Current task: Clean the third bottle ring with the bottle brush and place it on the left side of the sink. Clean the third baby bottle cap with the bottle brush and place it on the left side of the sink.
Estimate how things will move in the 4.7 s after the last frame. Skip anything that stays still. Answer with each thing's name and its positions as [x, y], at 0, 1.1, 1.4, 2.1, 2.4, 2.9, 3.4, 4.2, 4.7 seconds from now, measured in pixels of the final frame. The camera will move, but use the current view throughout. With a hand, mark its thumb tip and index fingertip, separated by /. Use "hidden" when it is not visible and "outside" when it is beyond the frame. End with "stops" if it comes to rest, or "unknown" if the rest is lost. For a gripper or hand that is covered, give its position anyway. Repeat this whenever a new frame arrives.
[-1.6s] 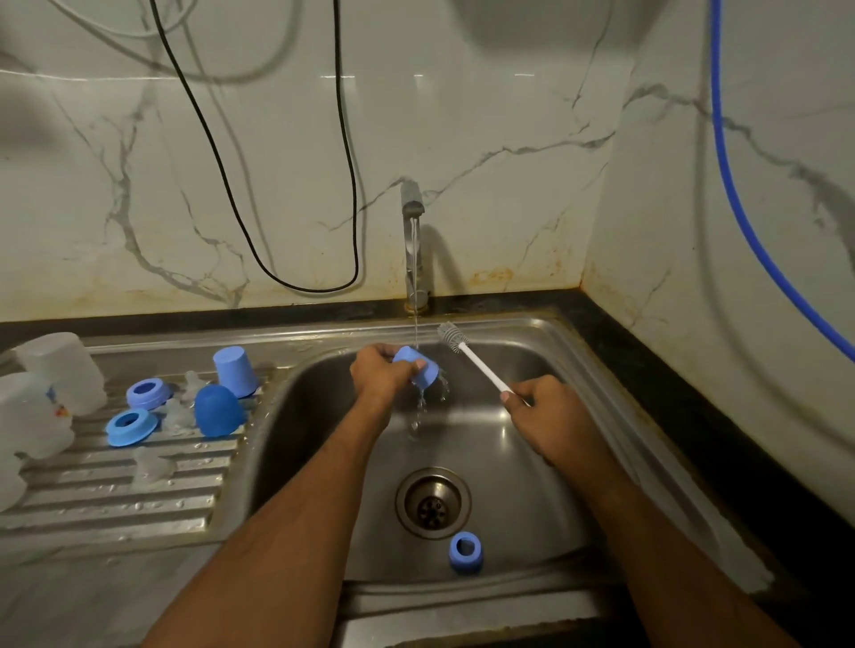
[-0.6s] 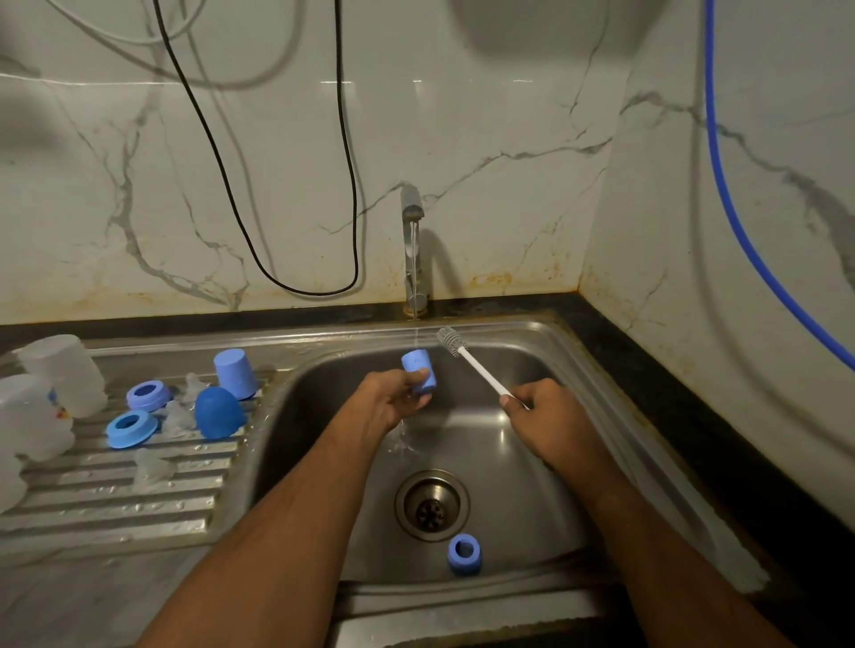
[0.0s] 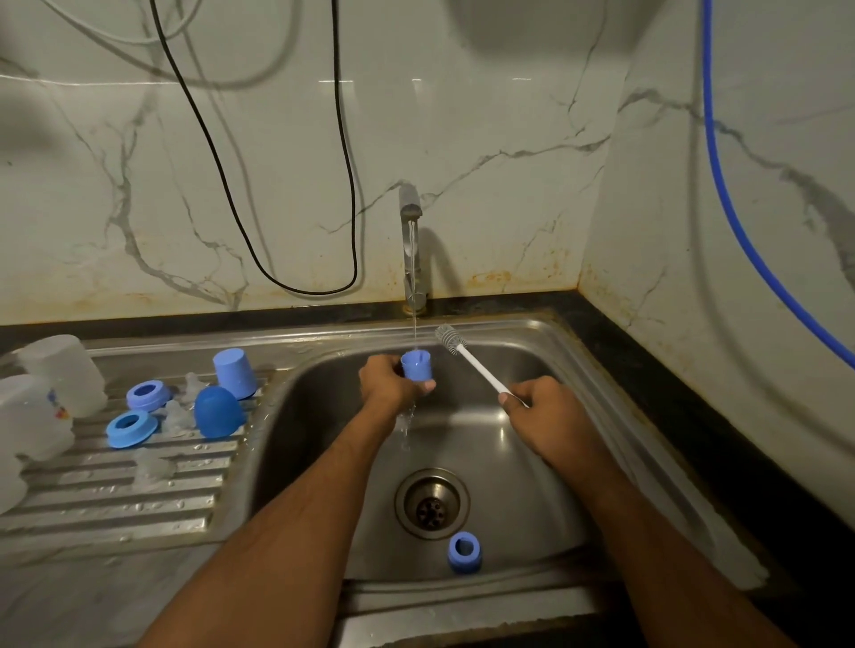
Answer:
light blue bottle cap: [417, 365] [404, 346] [424, 358] [362, 366] [277, 387] [194, 446] stops
white and grey bottle brush: [510, 394] [508, 396] [509, 397] [471, 411] [426, 414] [391, 430] [396, 433] [420, 430] [510, 428]
left hand: [429, 381]/[409, 367] [421, 364]/[404, 352] [434, 374]/[414, 356] [374, 366]/[343, 349] [290, 387]/[271, 354] [206, 453]/[190, 410] [208, 449]/[192, 405] [213, 412]/[186, 372] [404, 456]/[400, 423]
right hand: [506, 391]/[509, 388] [505, 390]/[510, 387] [509, 391]/[512, 391] [465, 409]/[466, 403] [416, 412]/[414, 403] [378, 426]/[379, 414] [384, 430]/[389, 416] [407, 428]/[410, 413] [495, 425]/[495, 426]

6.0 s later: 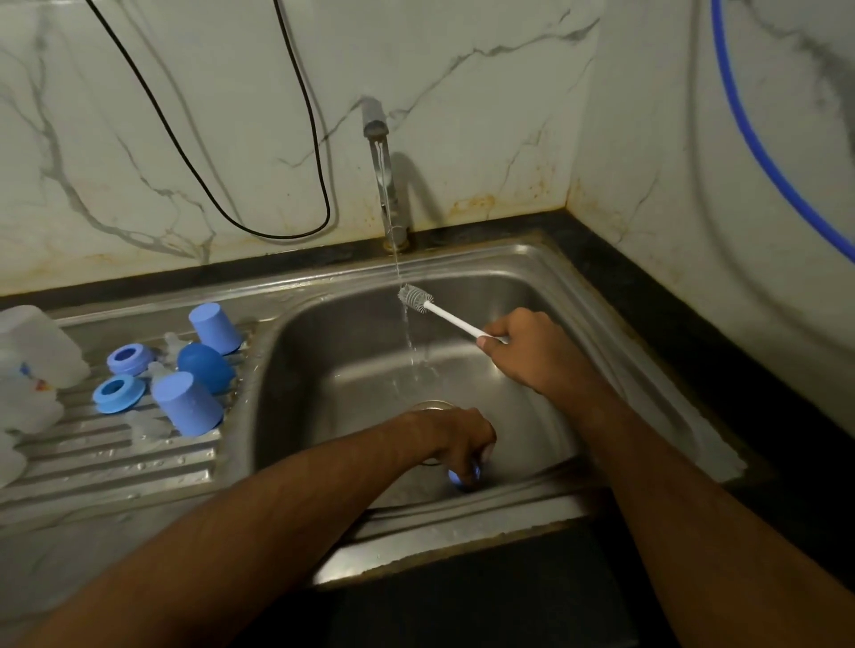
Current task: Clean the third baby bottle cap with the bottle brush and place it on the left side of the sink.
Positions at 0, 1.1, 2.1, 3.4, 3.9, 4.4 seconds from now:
light blue bottle ring: [464, 474] [391, 310] [365, 309] [381, 313] stops
left hand: [469, 480]/[475, 460] [394, 308]/[386, 304] [359, 295]/[369, 301] [372, 294]/[384, 305] [376, 296]/[388, 308] [373, 297]/[386, 314]
right hand: [480, 335]/[488, 328] [486, 333]/[489, 330] [471, 333]/[474, 341] [485, 326]/[499, 343] [485, 336]/[499, 347] [475, 349]/[487, 360]

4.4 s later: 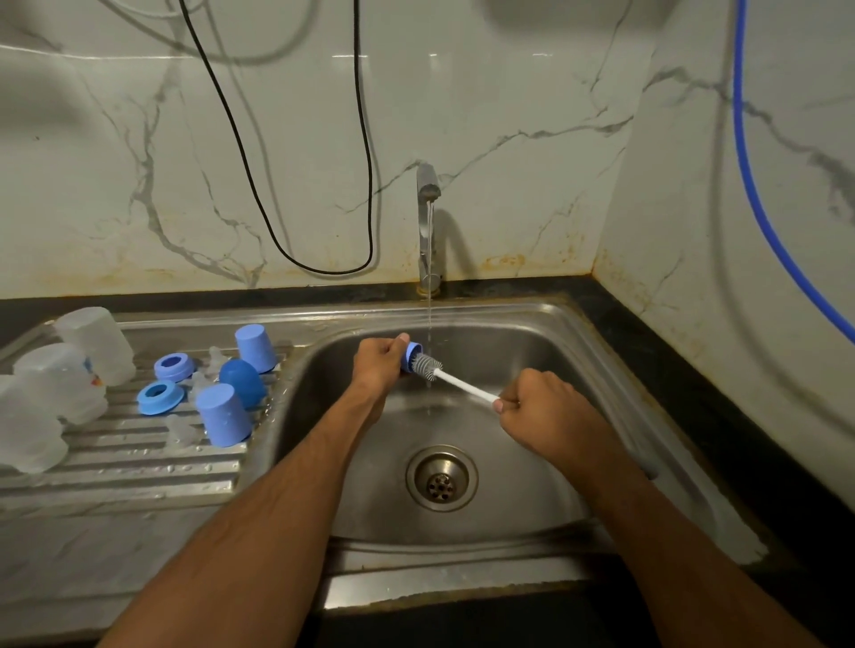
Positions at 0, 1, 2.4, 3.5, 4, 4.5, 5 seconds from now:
light blue bottle ring: [412, 357] [406, 351] [408, 339] [405, 329] [388, 343] [408, 331] [393, 335]
white and grey bottle brush: [504, 404] [505, 388] [490, 384] [486, 383] [476, 399] [484, 384] [477, 387]
left hand: [404, 337]/[413, 354] [397, 333]/[406, 345] [411, 346]/[409, 339] [405, 337]/[402, 329] [398, 349]/[395, 334] [410, 341]/[409, 320] [402, 342]/[399, 329]
right hand: [497, 398]/[507, 410] [498, 383]/[506, 392] [486, 379]/[492, 387] [482, 376]/[487, 388] [468, 391]/[473, 405] [478, 378]/[482, 386] [472, 378]/[476, 388]

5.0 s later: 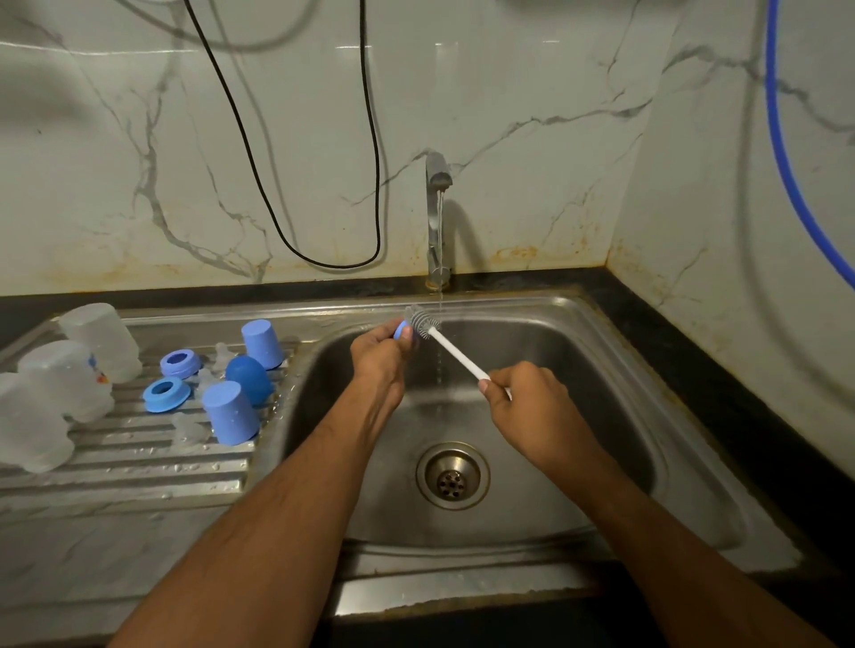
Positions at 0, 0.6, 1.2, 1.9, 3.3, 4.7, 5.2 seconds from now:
light blue bottle ring: [402, 330] [408, 329] [413, 332] [421, 336] [404, 341] [425, 337] [445, 336]
white and grey bottle brush: [490, 383] [500, 387] [493, 382] [500, 378] [507, 396] [532, 376] [533, 375]
left hand: [411, 337]/[408, 324] [411, 340]/[403, 317] [417, 339]/[412, 317] [409, 331]/[419, 320] [394, 334]/[400, 330] [419, 345]/[428, 337] [440, 346]/[444, 336]
right hand: [485, 374]/[489, 385] [495, 381]/[503, 393] [488, 375]/[490, 381] [495, 371]/[499, 376] [502, 394]/[505, 406] [527, 369]/[532, 376] [528, 370]/[533, 373]

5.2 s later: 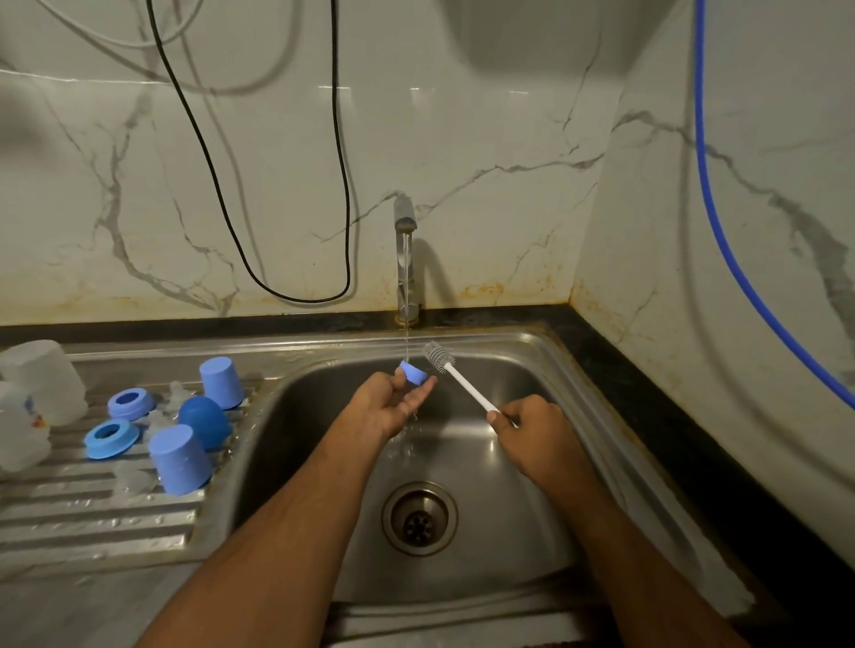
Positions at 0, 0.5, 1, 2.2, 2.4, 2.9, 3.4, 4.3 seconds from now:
light blue bottle ring: [413, 373] [405, 375] [418, 374] [389, 374] [384, 376] [330, 357] [126, 391] [92, 466]
white and grey bottle brush: [498, 414] [497, 414] [498, 414] [481, 430] [482, 435] [438, 426] [317, 425] [300, 442]
left hand: [408, 383]/[412, 373] [398, 390]/[410, 377] [417, 383]/[423, 373] [396, 383]/[382, 369] [394, 383]/[380, 369] [342, 368]/[323, 342] [124, 407]/[115, 377] [89, 481]/[71, 448]
right hand: [492, 409]/[499, 412] [495, 406]/[500, 406] [495, 407]/[500, 408] [473, 423]/[484, 430] [474, 430]/[483, 439] [437, 421]/[439, 419] [325, 413]/[332, 405] [310, 431]/[316, 426]

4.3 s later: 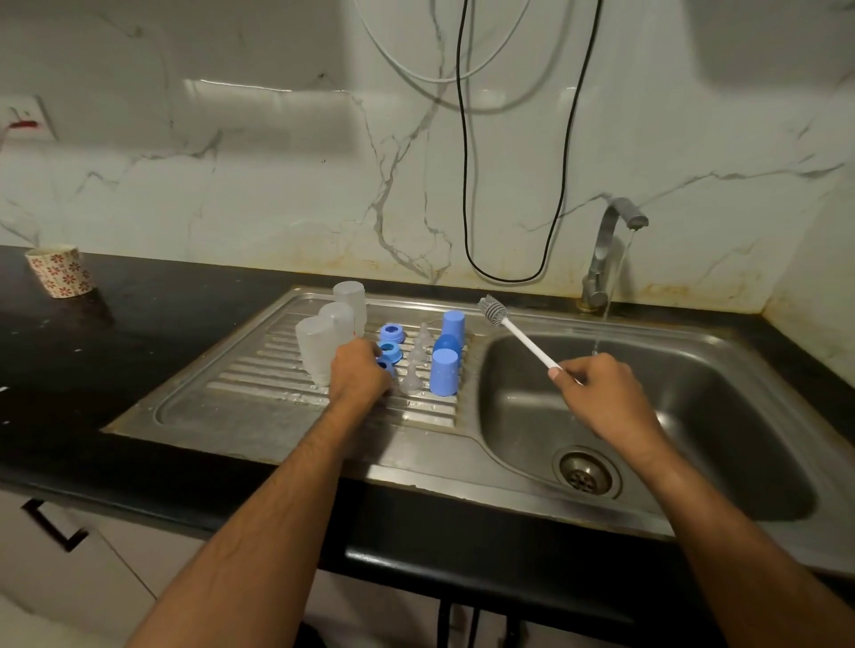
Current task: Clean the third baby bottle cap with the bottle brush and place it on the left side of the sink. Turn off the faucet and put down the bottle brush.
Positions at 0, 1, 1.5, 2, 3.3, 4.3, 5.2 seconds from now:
white and grey bottle brush: [558, 369] [794, 415] outside outside outside stops
left hand: [390, 374]/[378, 352] [589, 335]/[576, 312] [676, 360]/[678, 349] [657, 361]/[657, 346] [597, 342]/[603, 339] [580, 324]/[584, 320] [588, 289]/[599, 289]
right hand: [554, 366]/[550, 366] [783, 428]/[782, 414] outside outside [664, 354]/[671, 357] [596, 342]/[593, 336] [596, 342]/[594, 337]

